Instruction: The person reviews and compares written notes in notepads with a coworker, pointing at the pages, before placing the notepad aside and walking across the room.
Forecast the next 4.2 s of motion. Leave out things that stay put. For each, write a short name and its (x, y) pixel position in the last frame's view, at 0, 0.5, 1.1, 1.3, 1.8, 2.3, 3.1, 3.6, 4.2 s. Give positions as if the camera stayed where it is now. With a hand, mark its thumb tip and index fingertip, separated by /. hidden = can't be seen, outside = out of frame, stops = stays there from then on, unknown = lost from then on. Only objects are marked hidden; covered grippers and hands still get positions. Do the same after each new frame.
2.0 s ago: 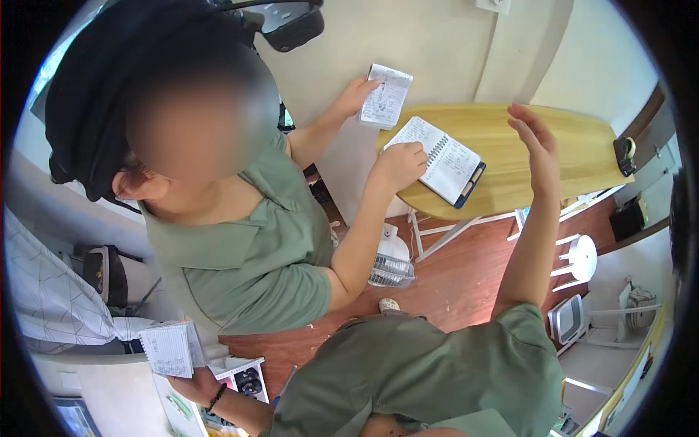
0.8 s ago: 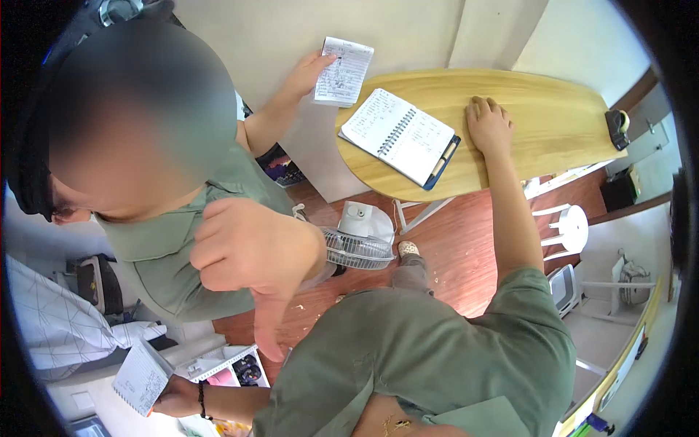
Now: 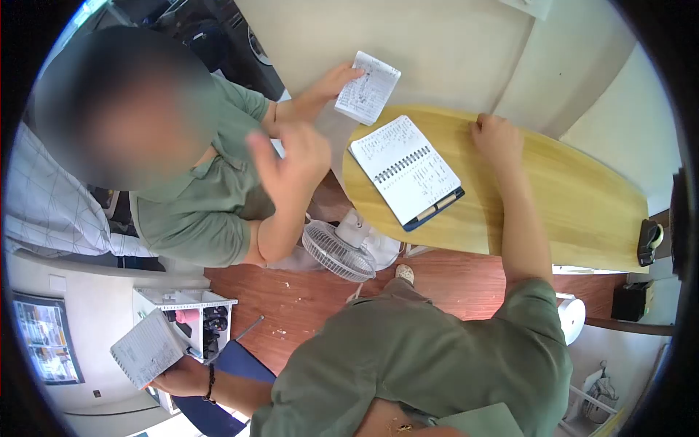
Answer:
small spiral notepad with orange cover: (147, 350) (169, 380) (209, 358) (268, 342) (304, 326) (308, 323) (310, 321) (310, 323) (291, 323)
left hand: (144, 364)/(134, 354) (163, 398)/(156, 385) (204, 369)/(198, 352) (257, 349)/(257, 334) (286, 326)/(295, 314) (285, 323)/(298, 309) (286, 323)/(299, 309) (286, 324)/(299, 310) (262, 329)/(274, 312)
right hand: (477, 125)/(485, 129) (474, 119)/(480, 119) (473, 119)/(477, 117) (471, 117)/(475, 116) (469, 117)/(473, 116) (469, 118)/(474, 117) (468, 120)/(473, 118) (468, 119)/(472, 117) (466, 116)/(468, 114)

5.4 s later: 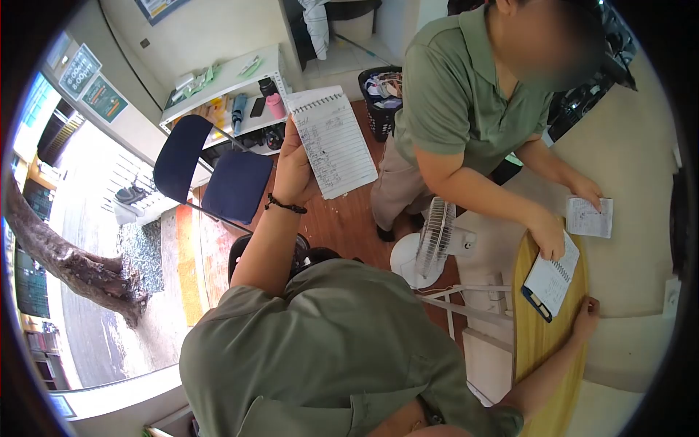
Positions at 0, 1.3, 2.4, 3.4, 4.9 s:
small spiral notepad with orange cover: (333, 145) (335, 144) (333, 133) (303, 146) (281, 191)
left hand: (322, 139)/(310, 106) (322, 136)/(315, 108) (315, 125)/(313, 105) (300, 145)/(285, 126) (269, 182)/(267, 175)

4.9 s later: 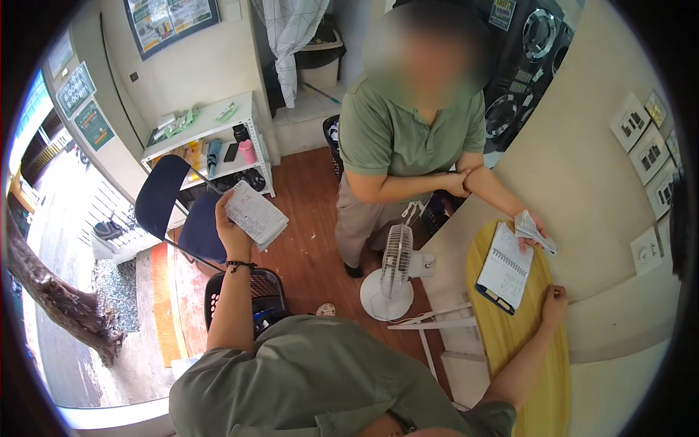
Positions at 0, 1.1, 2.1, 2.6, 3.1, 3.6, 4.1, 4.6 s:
small spiral notepad with orange cover: (256, 215) (255, 208) (300, 236) (320, 220) (322, 208) (319, 210) (319, 215) (318, 217)
left hand: (246, 208)/(245, 202) (254, 201)/(235, 184) (293, 230)/(283, 214) (313, 211)/(307, 197) (315, 199)/(301, 185) (311, 202)/(294, 186) (314, 206)/(296, 189) (298, 196)/(315, 191)

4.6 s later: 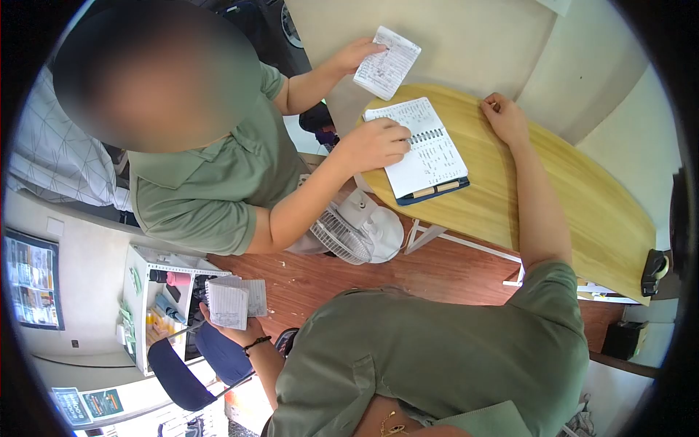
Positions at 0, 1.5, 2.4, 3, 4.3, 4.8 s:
small spiral notepad with orange cover: (234, 302) (234, 299) (234, 300) (234, 300) (240, 297) (277, 296)
left hand: (204, 312)/(210, 289) (205, 303)/(215, 282) (207, 305)/(214, 286) (209, 305)/(210, 289) (218, 299)/(224, 284) (268, 296)/(267, 289)

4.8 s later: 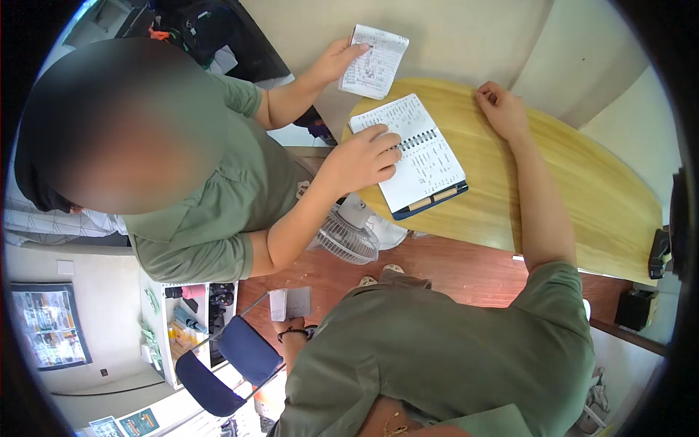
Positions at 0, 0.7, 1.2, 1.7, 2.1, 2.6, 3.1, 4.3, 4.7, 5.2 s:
small spiral notepad with orange cover: (289, 303) (295, 294) (292, 296) (297, 308) (287, 296) (254, 303) (252, 308) (273, 292) (275, 295) (280, 291)
left hand: (281, 304)/(279, 297) (283, 292)/(286, 287) (328, 209)/(341, 202) (265, 225)/(285, 222) (273, 288)/(271, 283) (242, 303)/(233, 300) (233, 314)/(220, 303) (238, 297)/(240, 283) (237, 300)/(245, 283) (242, 299)/(250, 281)
right hand: (480, 96)/(483, 95) (479, 96)/(482, 89) (459, 77)/(462, 79) (423, 83)/(424, 74) (412, 96)/(414, 80) (412, 85)/(414, 78) (300, 218)/(284, 212) (336, 313)/(308, 316) stops

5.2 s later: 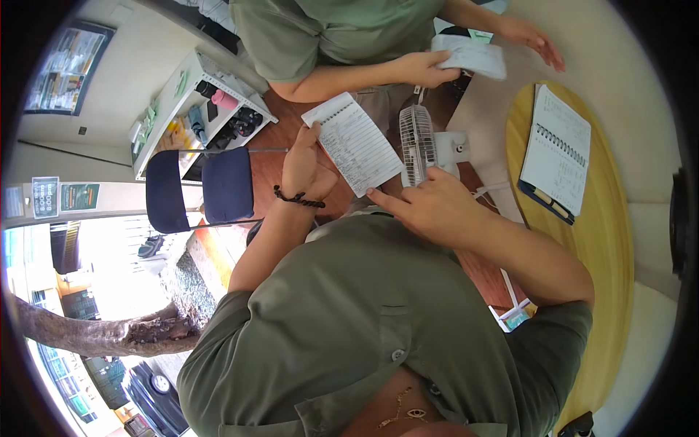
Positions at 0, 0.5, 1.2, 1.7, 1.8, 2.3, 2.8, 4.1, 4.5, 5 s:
small spiral notepad with orange cover: (358, 149) (364, 158) (370, 161) (370, 160) (370, 161) (368, 166) (258, 165) (155, 154) (161, 187) (188, 262)
left hand: (313, 124)/(336, 114) (329, 135)/(350, 125) (334, 139)/(354, 130) (340, 142)/(349, 126) (341, 143)/(348, 126) (343, 145)/(351, 126) (229, 164)/(234, 154) (155, 157)/(150, 158) (156, 196)/(160, 201) (190, 270)/(186, 282)
right hand: (410, 210)/(381, 197) (416, 219)/(387, 201) (421, 225)/(396, 208) (423, 224)/(394, 208) (423, 220)/(392, 208) (424, 222)/(394, 209) (427, 208)/(410, 190) (140, 130)/(139, 130) (155, 180)/(140, 185) (179, 255)/(166, 266)

